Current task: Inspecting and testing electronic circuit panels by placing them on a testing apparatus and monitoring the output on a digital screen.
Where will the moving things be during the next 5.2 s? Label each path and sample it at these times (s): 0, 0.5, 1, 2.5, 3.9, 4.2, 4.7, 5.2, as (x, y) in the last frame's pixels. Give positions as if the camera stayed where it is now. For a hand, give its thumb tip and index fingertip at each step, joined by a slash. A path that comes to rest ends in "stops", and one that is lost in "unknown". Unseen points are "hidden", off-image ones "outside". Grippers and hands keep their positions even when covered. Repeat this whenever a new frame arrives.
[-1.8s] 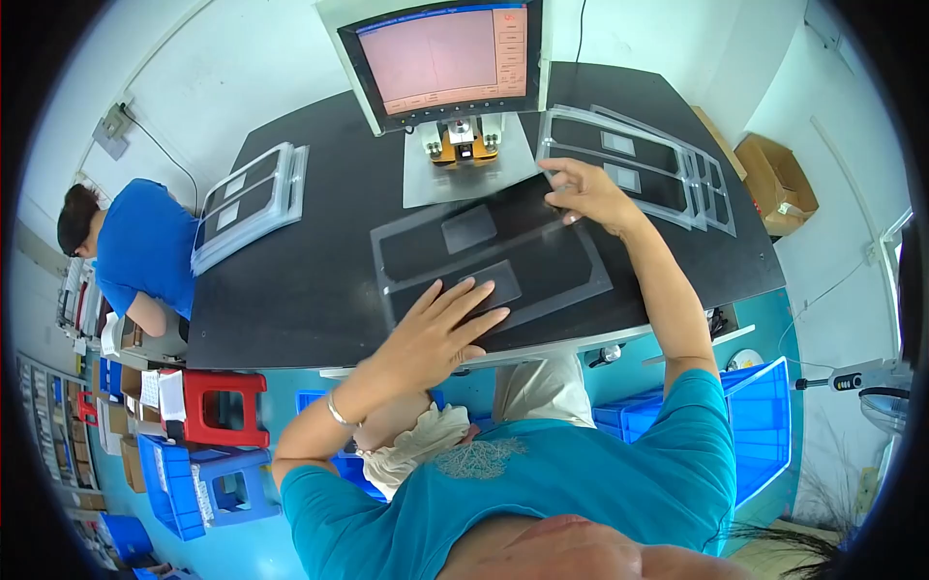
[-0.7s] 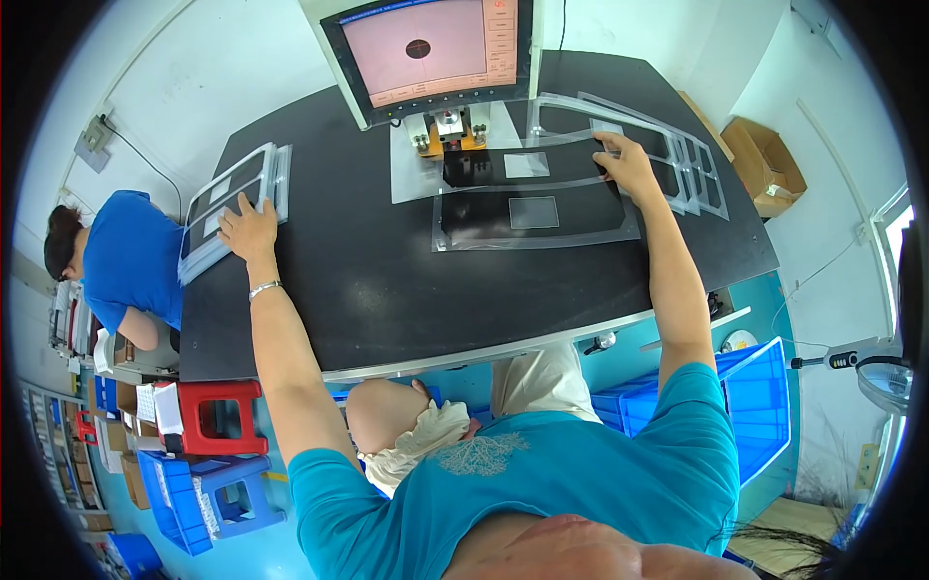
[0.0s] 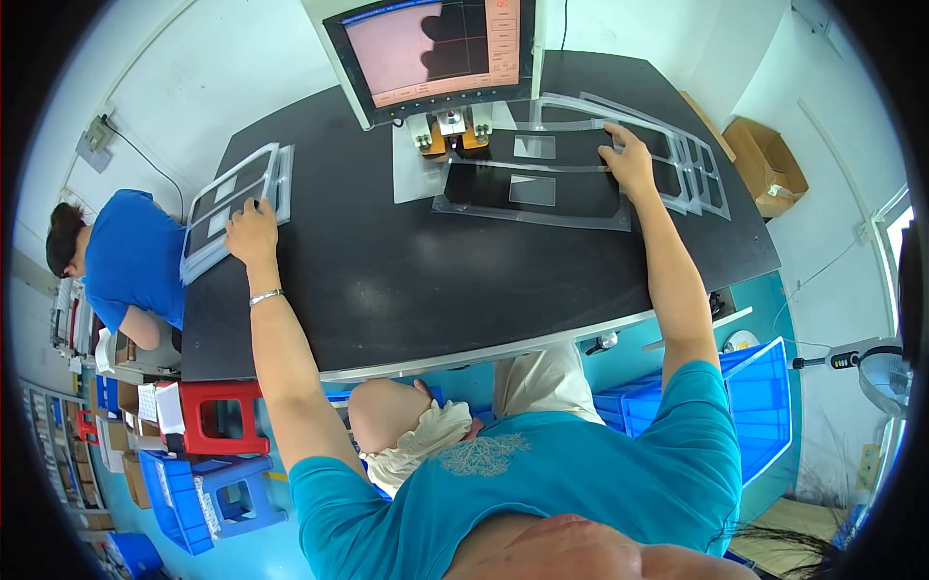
black printed film panel sheet: (533, 168) (529, 164) (534, 159) (593, 141) stops
black printed film panel sheet: (226, 203) (229, 207) (231, 206) (242, 212) (331, 228) (329, 229) (312, 220) (354, 225)
left hand: (269, 201)/(250, 202) (276, 208)/(256, 211) (262, 202)/(252, 207) (285, 193)/(283, 189) (412, 238)/(411, 194) (407, 233)/(407, 193) (379, 212)/(390, 182) (415, 235)/(437, 210)
right hand: (604, 146)/(607, 124) (601, 143)/(606, 121) (604, 143)/(609, 123) (646, 131)/(660, 111) (421, 199)/(406, 200) (419, 203)/(404, 198) (415, 234)/(409, 212) (532, 168)/(533, 143)

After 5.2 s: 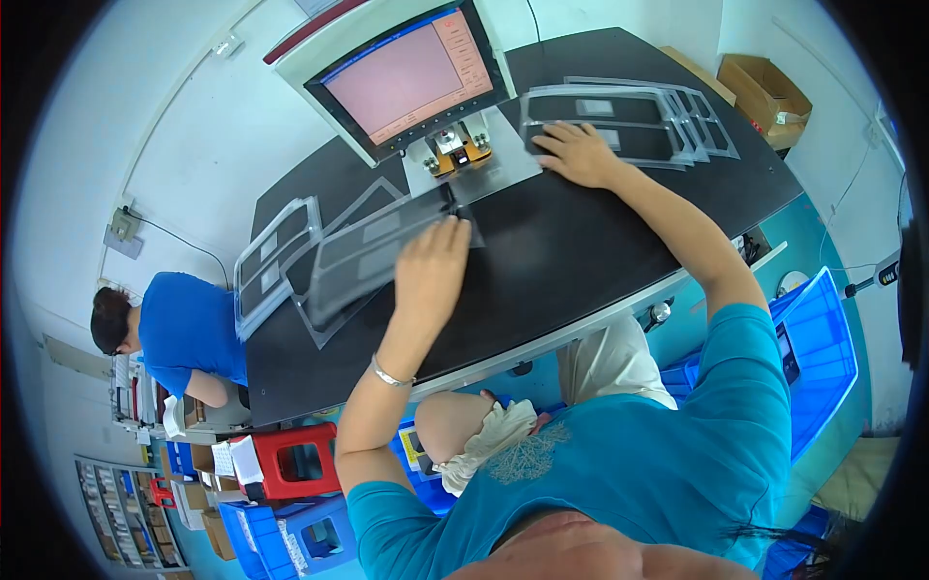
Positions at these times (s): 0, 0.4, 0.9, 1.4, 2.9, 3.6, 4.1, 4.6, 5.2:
black printed film panel sheet: (385, 249) (415, 235) (419, 229) (416, 225) (387, 205) (386, 201) (389, 197) (388, 196) (522, 199)
left hand: (444, 248)/(460, 221) (487, 244)/(503, 217) (488, 239)/(499, 213) (488, 237)/(494, 210) (435, 207)/(449, 180) (429, 203)/(450, 178) (433, 204)/(453, 181) (435, 201)/(451, 180) (522, 238)/(514, 199)
right hand: (541, 162)/(537, 139) (557, 152)/(553, 134) stops

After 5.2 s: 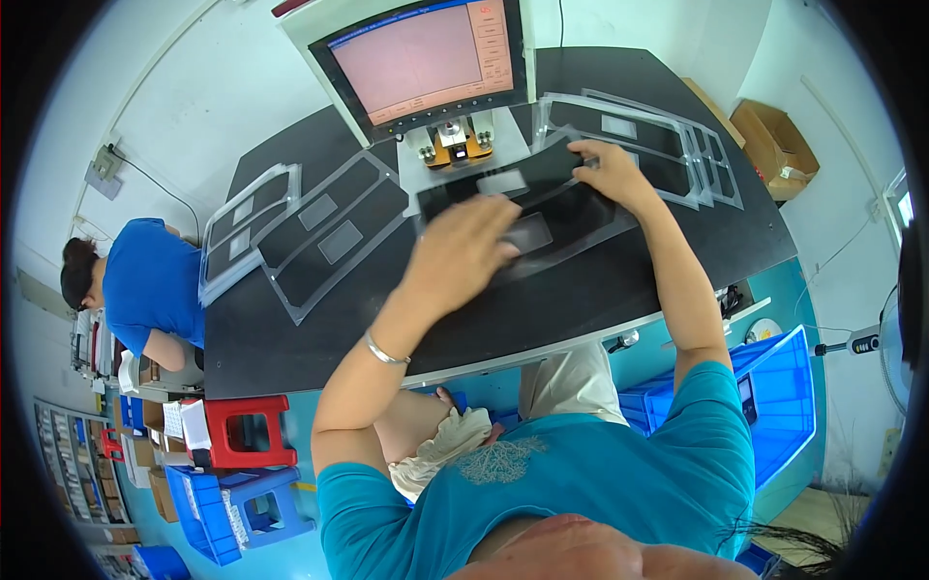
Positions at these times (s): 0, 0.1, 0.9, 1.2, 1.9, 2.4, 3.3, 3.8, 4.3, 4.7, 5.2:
black printed film panel sheet: (515, 207) (532, 197) (541, 186) (543, 185) (539, 167) (541, 165) (544, 143) (544, 144) (557, 142) (615, 140) (619, 142)
black printed film panel sheet: (330, 228) (330, 228) (355, 325) (351, 328) (322, 302) (248, 215) (343, 222) (350, 224) (359, 224) (409, 222) (407, 223)
left hand: (510, 251)/(509, 209) (454, 222)/(438, 187) (435, 383)/(428, 332) (387, 328)/(384, 299) (347, 289)/(338, 264) (306, 188)/(305, 165) (405, 226)/(411, 204) (416, 229)/(419, 207) (436, 230)/(438, 207) (480, 248)/(487, 221) (481, 247)/(485, 214)
right hand: (579, 172)/(573, 148) (597, 166)/(594, 140) (605, 164)/(599, 140) (607, 162)/(602, 137) (602, 154)/(603, 127) (602, 153)/(607, 126) (604, 142)/(616, 117) (606, 145)/(617, 119) (617, 140)/(622, 109) (653, 140)/(664, 119) (612, 162)/(619, 143)

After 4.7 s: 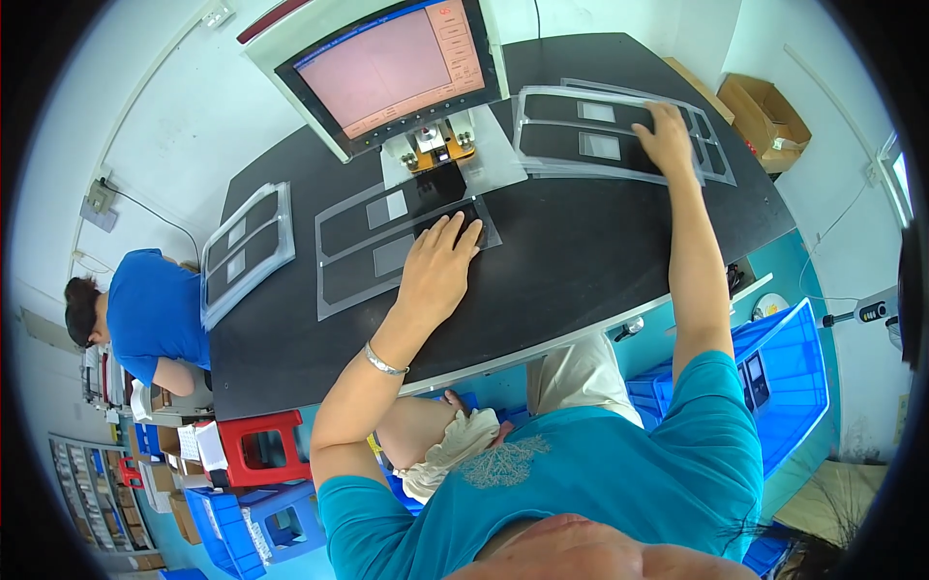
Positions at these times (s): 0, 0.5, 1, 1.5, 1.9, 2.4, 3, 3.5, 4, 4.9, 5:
black printed film panel sheet: (393, 232) (392, 232) (380, 215) (376, 215) (371, 207) (365, 198) (363, 200) (392, 218) (530, 187) (520, 181) (530, 170)
left hand: (471, 249)/(475, 222) (471, 249)/(472, 215) (453, 222)/(456, 197) (441, 227)/(448, 199) unknown
right hand: (637, 124)/(647, 101) (598, 150)/(603, 130) (598, 150)/(602, 132) (598, 149)/(603, 132) (598, 150)/(602, 132) (597, 150)/(601, 131) (597, 142)/(599, 124) (534, 167)/(528, 164) (596, 150)/(589, 126) (585, 147)/(580, 122) (596, 143)/(594, 118)

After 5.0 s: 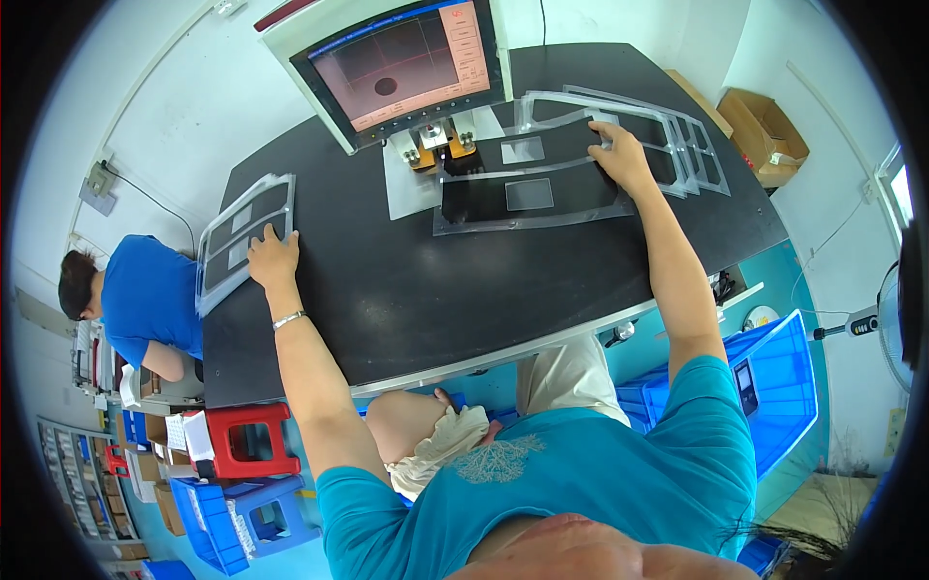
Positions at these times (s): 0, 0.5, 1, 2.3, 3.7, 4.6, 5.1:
black printed film panel sheet: (527, 173) (524, 165) (526, 151) (552, 134) (576, 135) stops
black printed film panel sheet: (242, 235) (241, 239) (242, 238) (336, 238) (374, 212) (368, 195) (365, 192)
left hand: (287, 232)/(265, 224) (272, 247)/(266, 229) (280, 251)/(277, 240) (394, 240)/(414, 217) (433, 226)/(456, 195) (412, 204)/(427, 183) (408, 202)/(417, 179)
right hand: (592, 148)/(591, 123) (591, 144)/(591, 119) (592, 135)/(597, 112) (613, 128)/(618, 97) (578, 157)/(578, 135) (579, 157)/(579, 136) unknown

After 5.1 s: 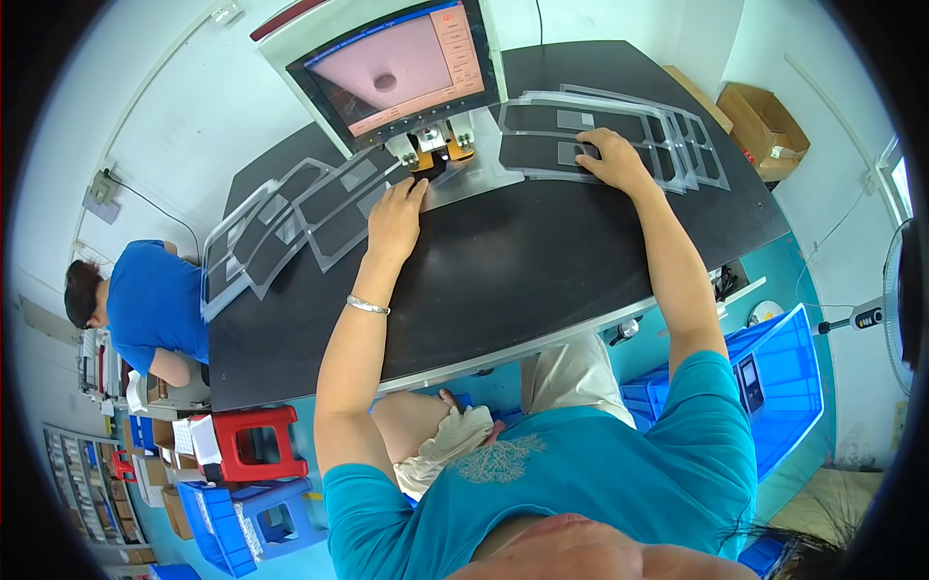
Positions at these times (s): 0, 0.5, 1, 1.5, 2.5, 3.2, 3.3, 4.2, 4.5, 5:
black printed film panel sheet: (367, 193) (363, 192) (366, 203) (419, 298) (524, 192) (523, 190) (527, 176) (524, 167) (530, 143) (530, 141)
black printed film panel sheet: (283, 219) (283, 219) (283, 219) (283, 219) (291, 224) (319, 239) (322, 239) (331, 245) (333, 245) (339, 242)
left hand: (411, 203)/(421, 180) (406, 204)/(420, 181) (437, 235)/(412, 203) (438, 350)/(452, 320) (325, 222)/(319, 201) (378, 214)/(375, 199) (377, 212)/(372, 203) (402, 227)/(404, 208) (409, 226)/(409, 211) (420, 228)/(417, 210)

